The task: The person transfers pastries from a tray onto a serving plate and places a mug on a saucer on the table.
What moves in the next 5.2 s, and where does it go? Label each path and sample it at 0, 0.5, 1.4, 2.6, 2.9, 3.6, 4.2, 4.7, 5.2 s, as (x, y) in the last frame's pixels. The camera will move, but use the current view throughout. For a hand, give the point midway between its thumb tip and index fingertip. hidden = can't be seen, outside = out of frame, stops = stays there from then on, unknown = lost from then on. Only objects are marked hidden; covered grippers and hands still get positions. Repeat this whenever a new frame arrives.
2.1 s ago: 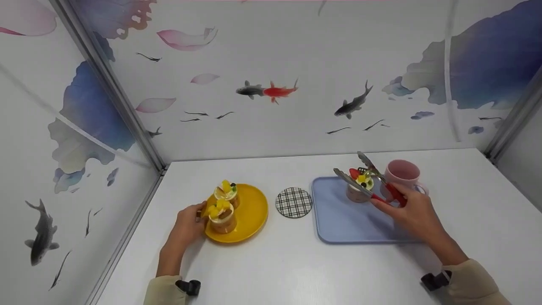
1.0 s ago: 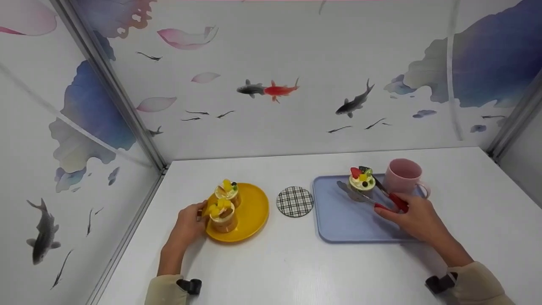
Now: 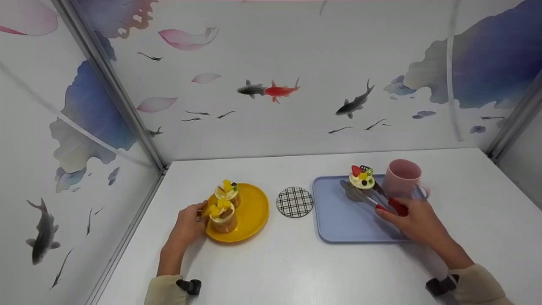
red-handled metal tongs: (384, 204) (383, 204) (382, 205) (372, 205) (366, 206) (352, 208) (344, 208) (334, 209) (323, 210)
small strawberry-topped cream cake: (361, 183) (356, 181) (356, 182) (344, 180) (338, 182) (324, 185) (315, 185) (305, 187) (294, 188)
right hand: (385, 212) (383, 211) (383, 216) (374, 216) (368, 215) (353, 216) (344, 217) (334, 218) (322, 218)

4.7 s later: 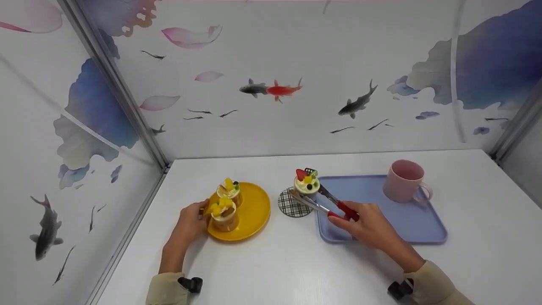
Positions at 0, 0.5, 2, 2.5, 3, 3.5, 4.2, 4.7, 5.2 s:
red-handled metal tongs: (335, 209) (325, 210) (295, 214) (286, 216) (284, 219) (284, 221) (289, 222) (295, 222) (309, 216)
small strawberry-topped cream cake: (307, 186) (296, 188) (266, 195) (259, 199) (254, 201) (249, 203) stops
right hand: (336, 218) (324, 218) (297, 223) (289, 226) (288, 230) (287, 230) (292, 231) (295, 229) (311, 220)

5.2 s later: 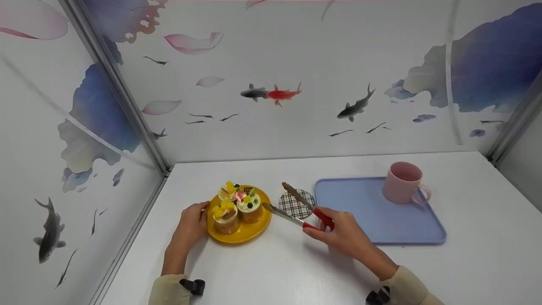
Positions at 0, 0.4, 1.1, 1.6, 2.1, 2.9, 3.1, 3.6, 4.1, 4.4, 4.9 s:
red-handled metal tongs: (310, 218) (327, 214) (356, 217) (372, 221) (393, 234) (416, 248) (417, 249) (414, 246) stops
left hand: (214, 207) (212, 200) (220, 189) (229, 190) (249, 194) (284, 198) (292, 202) (295, 205) (299, 206) (298, 209) (297, 212)
right hand: (312, 222) (327, 218) (356, 219) (373, 223) (396, 239) (418, 255) (417, 256) (431, 212) (425, 181) (422, 186) (420, 189)

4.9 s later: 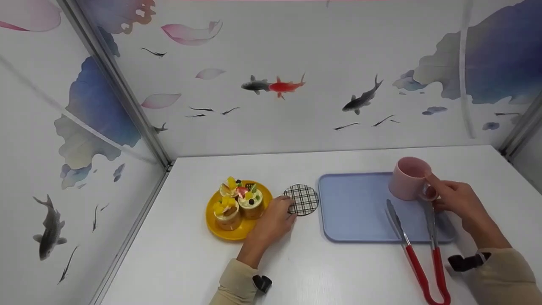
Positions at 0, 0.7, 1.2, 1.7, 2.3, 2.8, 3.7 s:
pink mug: (410, 179) (410, 177) (410, 178) (412, 171) (393, 170) (356, 176) (315, 181)
right hand: (428, 185) (429, 181) (433, 177) (437, 170) (417, 170) (375, 174) (333, 178)

